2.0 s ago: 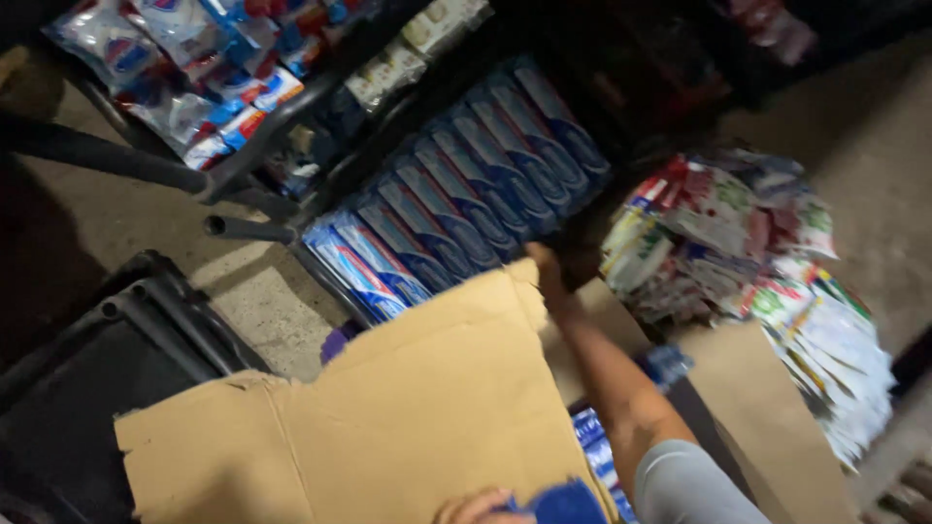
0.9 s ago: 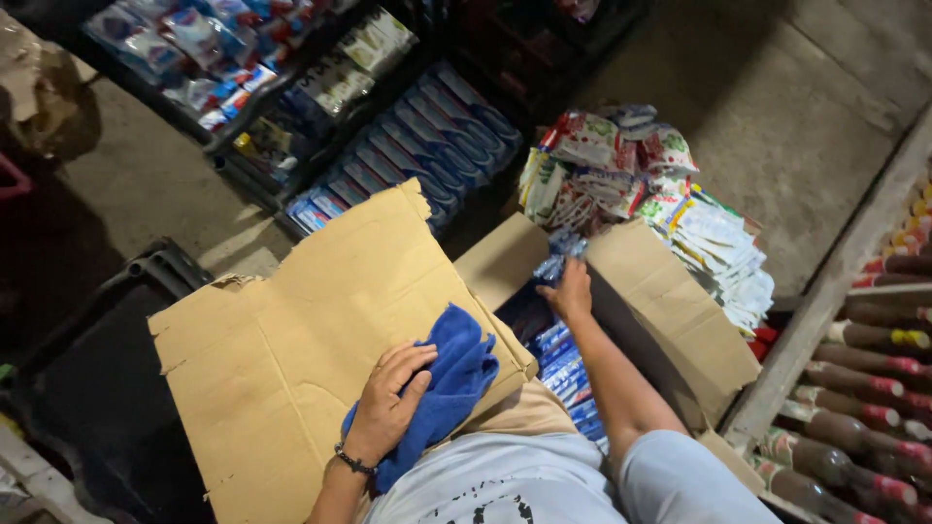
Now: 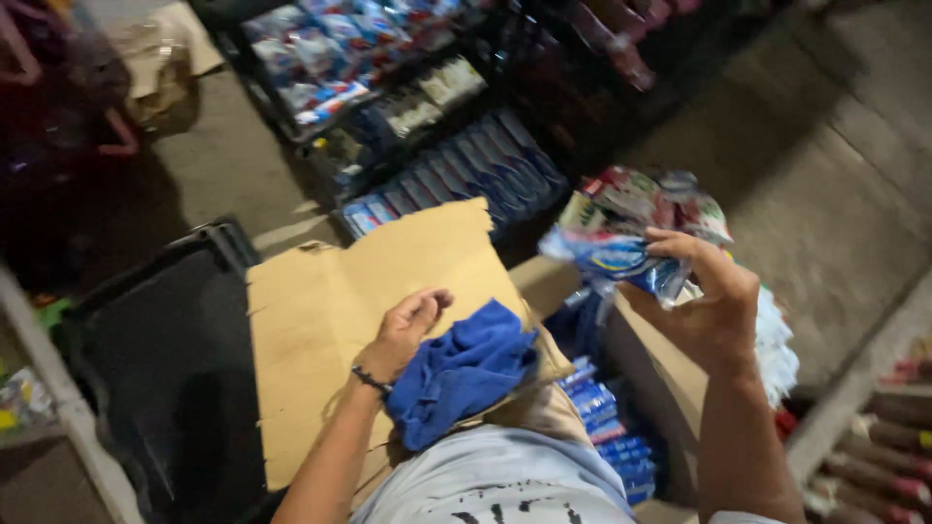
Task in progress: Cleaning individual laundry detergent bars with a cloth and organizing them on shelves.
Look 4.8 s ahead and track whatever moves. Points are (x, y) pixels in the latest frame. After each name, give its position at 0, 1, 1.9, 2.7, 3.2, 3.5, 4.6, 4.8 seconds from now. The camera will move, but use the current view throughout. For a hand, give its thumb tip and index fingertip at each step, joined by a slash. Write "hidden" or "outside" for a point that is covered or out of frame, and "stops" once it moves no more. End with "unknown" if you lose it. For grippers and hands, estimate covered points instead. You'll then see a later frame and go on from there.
blue cleaning cloth: (460, 370) (439, 386) (380, 261) (380, 242) (460, 177) (396, 234) (473, 220) (450, 249)
blue Champion detergent bar: (619, 259) (321, 308) (373, 335) (369, 324) (386, 321) (389, 323) (389, 354) (395, 357)
left hand: (433, 303)/(444, 292) (303, 293)/(344, 271) (347, 292)/(372, 286) (327, 275)/(383, 274) (366, 284)/(402, 277) (369, 294)/(393, 295) (377, 321)/(402, 315) (387, 323)/(405, 315)
right hand: (620, 290)/(647, 250) (442, 428)/(416, 405) (367, 295)/(356, 263) (385, 274)/(363, 249) (454, 185)/(464, 152) (405, 268)/(386, 232) (487, 202)/(473, 193) (439, 247)/(430, 208)

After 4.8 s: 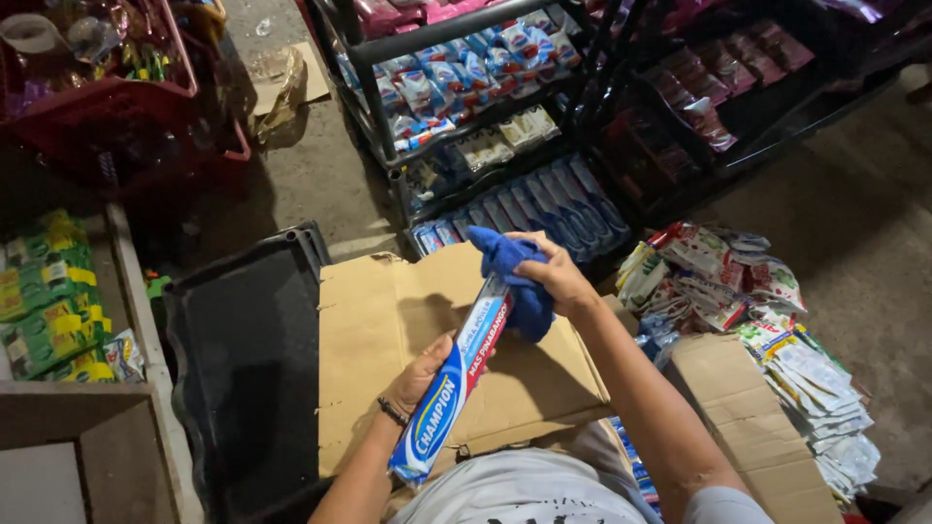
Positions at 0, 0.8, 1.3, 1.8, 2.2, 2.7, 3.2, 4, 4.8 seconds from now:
blue cleaning cloth: (517, 277) (566, 242) (527, 245) (428, 392) (451, 304) (505, 293) (503, 304) (501, 298) (477, 277)
blue Champion detergent bar: (459, 371) (454, 366) (446, 350) (449, 315) (438, 355) (428, 370) (426, 365) (421, 361) (441, 371)
left hand: (451, 339)/(468, 333) (434, 326)/(466, 333) (426, 315)/(463, 318) (416, 343)/(452, 324) (428, 338)/(465, 329) (410, 356)/(468, 329) (409, 347)/(467, 324) (397, 321)/(456, 316) (436, 326)/(448, 322)
right hand: (511, 273)/(506, 236) (576, 215)/(585, 208) (529, 232)/(534, 209) (420, 437)/(398, 434) (428, 320)/(422, 313) (519, 255)/(503, 266) (513, 272)/(506, 269) (514, 269)/(508, 266) (477, 276)/(472, 250)

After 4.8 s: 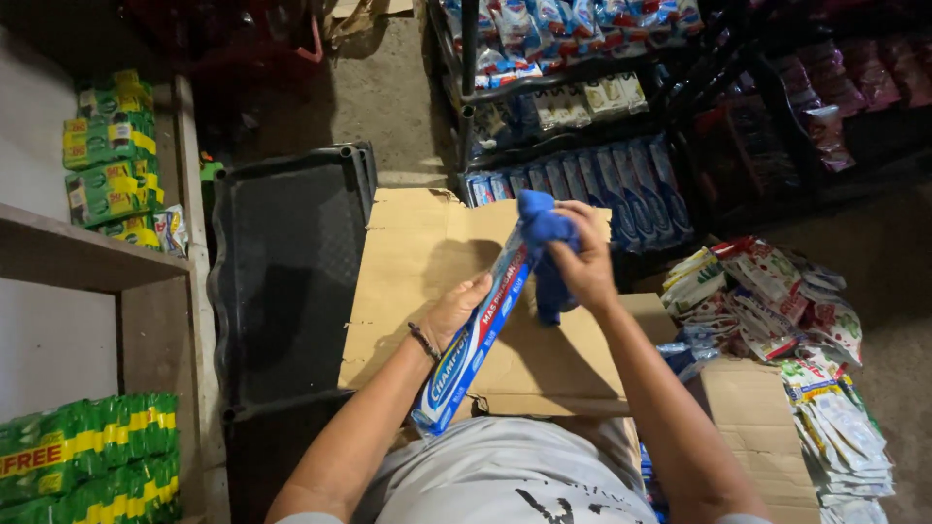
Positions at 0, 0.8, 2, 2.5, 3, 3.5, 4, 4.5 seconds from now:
blue cleaning cloth: (548, 245) (473, 307) (468, 298) (438, 321) (531, 214) (469, 313) (495, 294) (581, 242)
blue Champion detergent bar: (479, 327) (476, 301) (462, 302) (463, 290) (453, 297) (451, 286) (454, 291) (465, 339)
left hand: (486, 282)/(498, 283) (476, 262)/(491, 266) (450, 274)/(464, 260) (439, 240)/(486, 236) (420, 238)/(488, 231) (414, 240)/(472, 234) (445, 233)/(491, 237) (496, 286)/(499, 260)
right hand: (548, 244)/(550, 216) (483, 319)/(469, 304) (471, 319)/(460, 295) (451, 343)/(435, 329) (538, 221)/(540, 200) (476, 338)/(453, 315) (495, 320)/(476, 301) (616, 208)/(623, 196)

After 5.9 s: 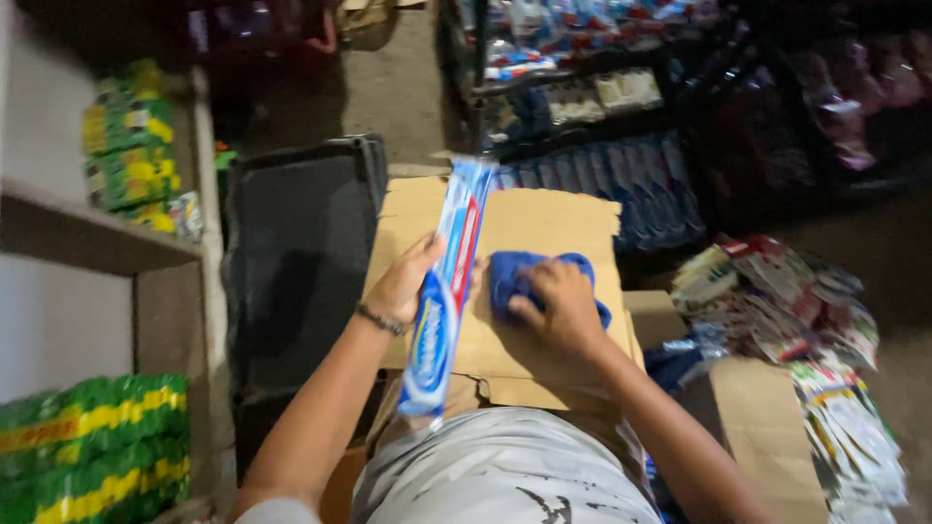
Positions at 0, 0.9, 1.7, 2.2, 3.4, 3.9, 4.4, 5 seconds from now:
blue cleaning cloth: (532, 285) (514, 361) (514, 361) (514, 361) (557, 346) (541, 356) (523, 364) (510, 381)
blue Champion detergent bar: (446, 288) (464, 250) (477, 186) (537, 162) (630, 124) (618, 134) (608, 178) (618, 158)
left hand: (450, 238)/(464, 233) (437, 204)/(467, 199) (495, 195)/(488, 181) (533, 242)/(524, 226) (542, 354)/(548, 335) (534, 357)/(542, 356) (523, 372)/(529, 363) (502, 379)/(518, 373)
right hand: (510, 307)/(521, 271) (535, 327)/(528, 301) (497, 293)/(526, 252) (529, 270)/(553, 247) (610, 213)/(619, 212) (598, 216)/(612, 213) (601, 266)/(606, 272) (602, 255)/(605, 249)

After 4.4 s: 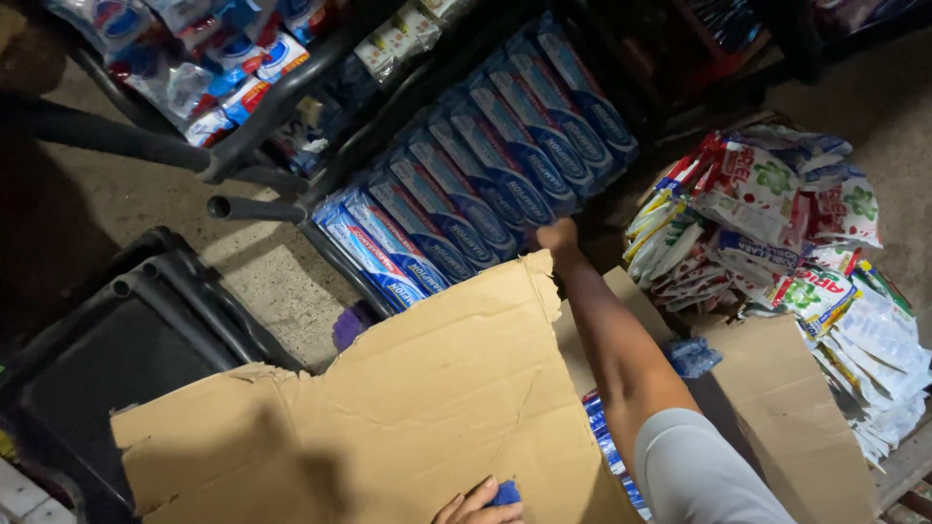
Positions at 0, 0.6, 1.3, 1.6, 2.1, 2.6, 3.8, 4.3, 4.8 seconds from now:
blue cleaning cloth: (505, 498) (500, 510) outside outside outside outside stops
blue Champion detergent bar: (687, 358) (687, 358) (687, 358) (687, 358) (657, 345) (680, 434) outside outside outside
left hand: (509, 514)/(512, 501) (491, 518)/(505, 505) outside/(489, 520) outside outside (409, 512)/(426, 472) outside/(313, 488) (266, 503)/(331, 478) (277, 501)/(345, 485)
right hand: (539, 229)/(547, 228) (534, 234)/(535, 220) (531, 338)/(526, 327) (605, 357)/(598, 329) (638, 361)/(632, 347) (795, 416)/(808, 372) unknown

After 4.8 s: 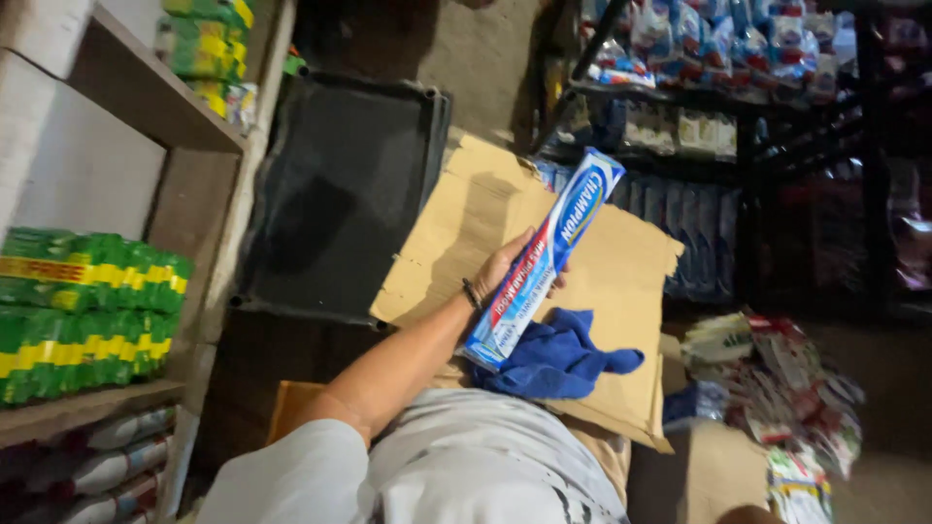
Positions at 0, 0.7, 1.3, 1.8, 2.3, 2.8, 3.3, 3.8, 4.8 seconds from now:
blue cleaning cloth: (553, 357) (559, 344) (628, 195) (500, 299) (580, 228) (710, 240) (669, 243) (701, 232) (595, 283)
blue Champion detergent bar: (543, 261) (536, 262) (542, 286) (553, 248) (547, 272) (555, 305) (556, 307) (570, 308) (554, 290)
left hand: (529, 223)/(561, 250) (525, 223)/(553, 240) (554, 237)/(557, 272) (527, 250)/(544, 234) (543, 270)/(551, 261) (565, 281)/(582, 280) (571, 282)/(590, 284) (581, 284)/(598, 290) (572, 233)/(566, 268)

